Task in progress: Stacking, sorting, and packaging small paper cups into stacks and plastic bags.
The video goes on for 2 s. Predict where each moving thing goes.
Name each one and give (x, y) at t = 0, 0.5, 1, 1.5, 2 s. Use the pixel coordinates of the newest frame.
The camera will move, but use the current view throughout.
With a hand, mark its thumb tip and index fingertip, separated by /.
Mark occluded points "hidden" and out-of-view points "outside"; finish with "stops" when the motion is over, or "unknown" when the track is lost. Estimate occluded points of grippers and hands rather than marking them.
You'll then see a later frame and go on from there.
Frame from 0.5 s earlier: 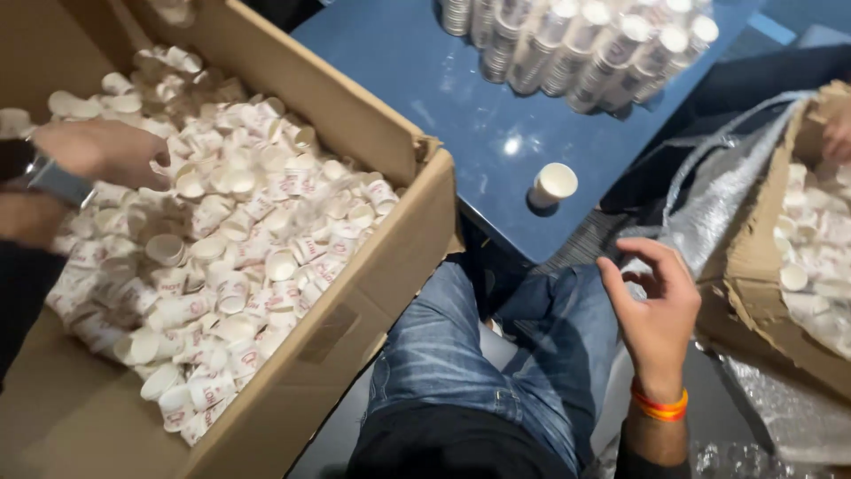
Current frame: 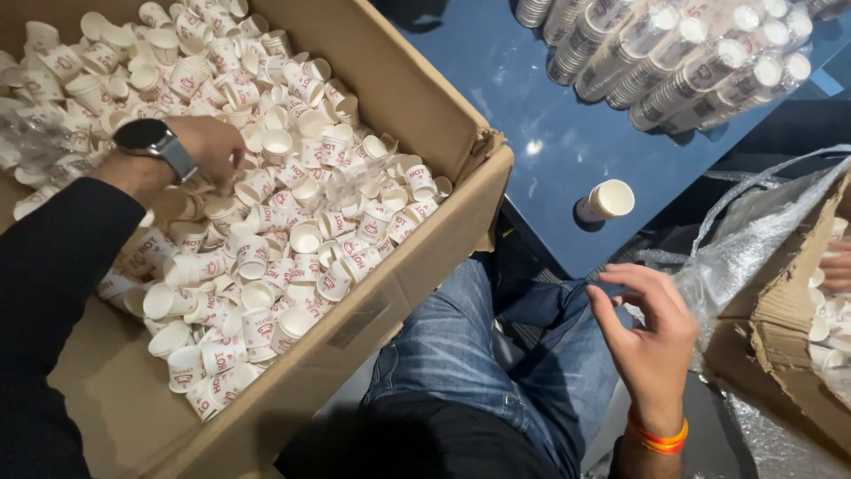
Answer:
small stack of white paper cups with red print: hidden (470, 296) (489, 298) (653, 236) (729, 167)
white paper cup with red print: hidden hidden (680, 213) (622, 218) (622, 218)
left hand: (223, 192)/(228, 171) (448, 310)/(469, 269) (475, 324)/(496, 270) (644, 272)/(674, 213) (721, 200)/(764, 148)
right hand: (593, 290)/(608, 273) (522, 359)/(565, 306) (660, 233)/(683, 215) (638, 246)/(690, 208) (660, 237)/(706, 196)

